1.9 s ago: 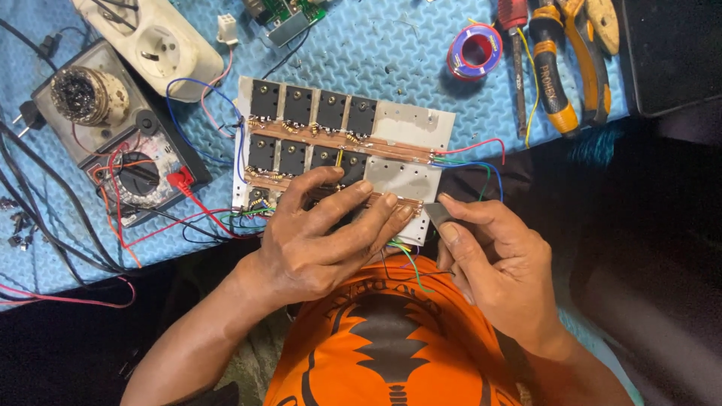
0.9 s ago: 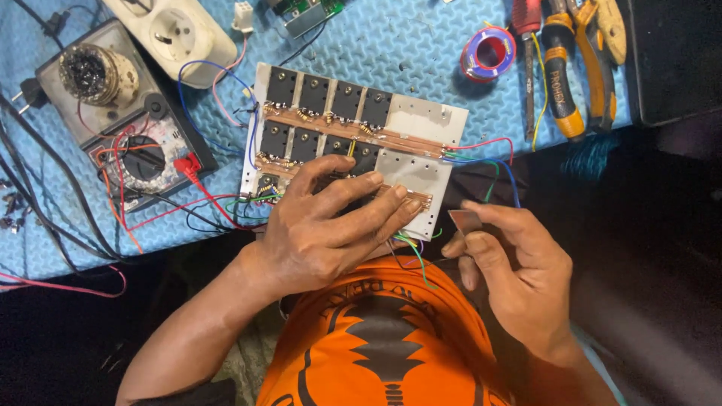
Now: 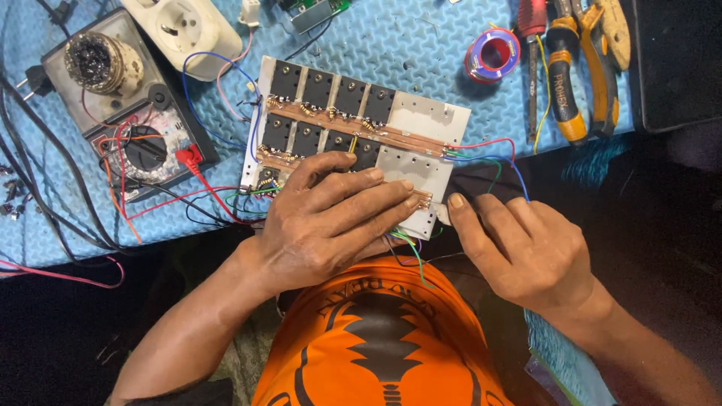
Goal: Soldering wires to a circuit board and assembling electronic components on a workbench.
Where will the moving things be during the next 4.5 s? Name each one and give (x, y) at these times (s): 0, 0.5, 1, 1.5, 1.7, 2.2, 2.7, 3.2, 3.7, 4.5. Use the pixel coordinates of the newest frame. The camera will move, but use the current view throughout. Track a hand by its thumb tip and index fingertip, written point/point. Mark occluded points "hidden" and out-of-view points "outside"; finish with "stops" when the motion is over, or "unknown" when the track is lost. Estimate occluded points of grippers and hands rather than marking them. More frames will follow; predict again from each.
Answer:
flat metal cutter blade: (443, 214) (440, 214) (457, 185) (441, 214) (438, 213) (438, 212) (440, 214) (444, 208) (442, 212) (438, 213)
right hand: (462, 214)/(455, 200) (461, 210)/(449, 200) (463, 191)/(469, 177) (463, 211)/(452, 201) (462, 209)/(449, 200) (467, 208)/(446, 193) (456, 208)/(448, 195) (462, 203)/(454, 185) (463, 208)/(449, 191) (465, 213)/(444, 193)

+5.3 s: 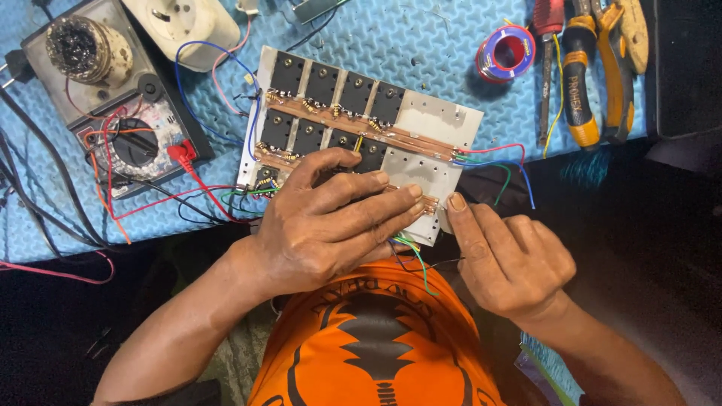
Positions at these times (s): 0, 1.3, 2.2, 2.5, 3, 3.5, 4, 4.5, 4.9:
right hand: (479, 233)/(454, 199) (476, 206)/(450, 193) (473, 223)/(455, 192) (469, 212)/(453, 194) (478, 209)/(449, 191) (480, 211)/(447, 192) (464, 216)/(447, 193) (481, 239)/(455, 195) (455, 220)/(456, 198)

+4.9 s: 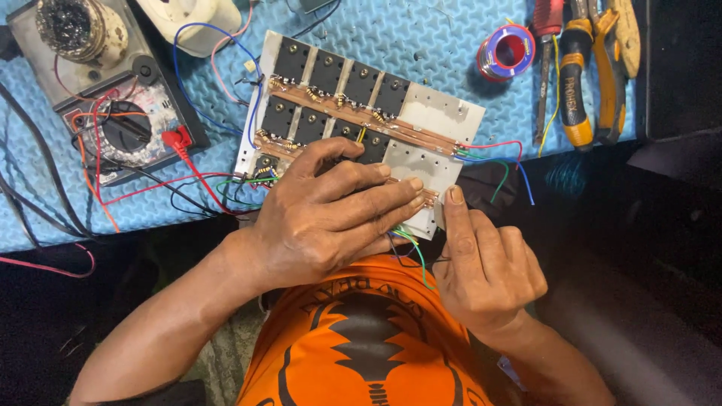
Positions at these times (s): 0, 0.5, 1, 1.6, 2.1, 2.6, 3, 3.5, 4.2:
right hand: (453, 212)/(454, 190) (458, 213)/(457, 190) (493, 225)/(460, 194) (481, 218)/(452, 187) (470, 230)/(455, 188) (458, 229)/(455, 195) (448, 222)/(460, 194) (463, 227)/(459, 205) (456, 223)/(440, 209)

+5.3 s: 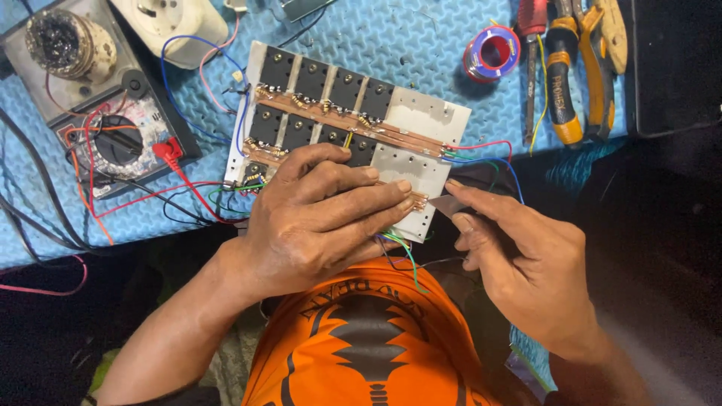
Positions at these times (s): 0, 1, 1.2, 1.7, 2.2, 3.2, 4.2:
flat metal cutter blade: (448, 206) (443, 204) (442, 204) (464, 208) (486, 236) (452, 227) (429, 222)
left hand: (396, 238)/(409, 200) (399, 240)/(413, 203) (399, 240)/(412, 204) (398, 242)/(410, 204) (428, 316)/(426, 188) (413, 241)/(401, 217) (423, 242)/(403, 212)
right hand: (464, 222)/(452, 192) (455, 218)/(449, 194) (464, 212)/(450, 193) (480, 214)/(486, 184) (494, 247)/(492, 229) (472, 237)/(464, 230) (460, 221)/(438, 214)

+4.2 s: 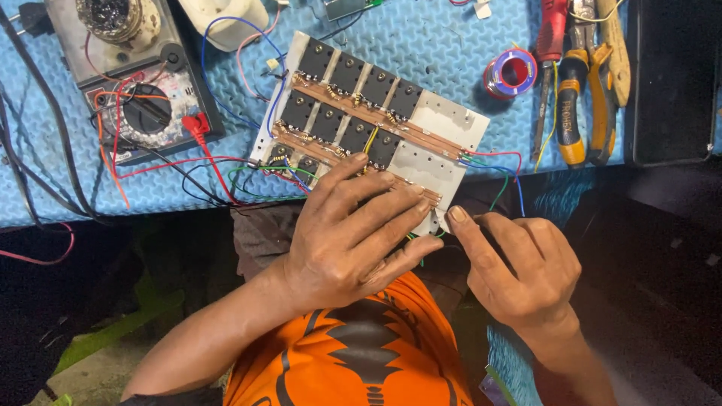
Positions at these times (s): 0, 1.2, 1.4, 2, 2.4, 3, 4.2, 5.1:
flat metal cutter blade: (444, 222) (445, 221) (445, 221) (442, 221) (441, 223) (442, 222) (440, 222) (490, 221)
left hand: (441, 239)/(427, 206) (449, 224)/(429, 206) (450, 224)/(430, 208) (443, 224)/(431, 212) (444, 228)/(431, 212) (447, 229)/(430, 210) (447, 228)/(435, 215) (441, 249)/(430, 211)
right hand: (474, 223)/(455, 214) (501, 231)/(455, 211) (495, 233)/(456, 209) (472, 234)/(454, 214) (471, 236)/(451, 215) (488, 235)/(453, 215) (460, 229)/(456, 215) (494, 238)/(500, 215)

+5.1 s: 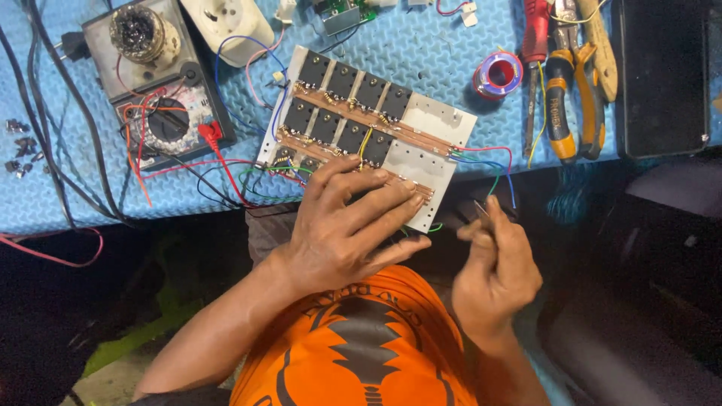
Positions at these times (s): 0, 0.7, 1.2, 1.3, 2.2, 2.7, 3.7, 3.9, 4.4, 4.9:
flat metal cutter blade: (482, 211) (453, 204) (452, 203) (452, 203) (444, 205) stops
left hand: (434, 237)/(420, 200) (430, 228)/(420, 197) (428, 229)/(419, 198) (428, 229)/(419, 198) (416, 231)/(418, 198) (412, 226)/(416, 196) stops
right hand: (487, 227)/(491, 204) (465, 226)/(460, 211) (460, 218)/(454, 196) (460, 218)/(452, 197) (453, 224)/(450, 208) (442, 224)/(438, 208) (443, 220)/(444, 232) (444, 219)/(443, 230) (442, 220)/(445, 232) (448, 221)/(446, 227)

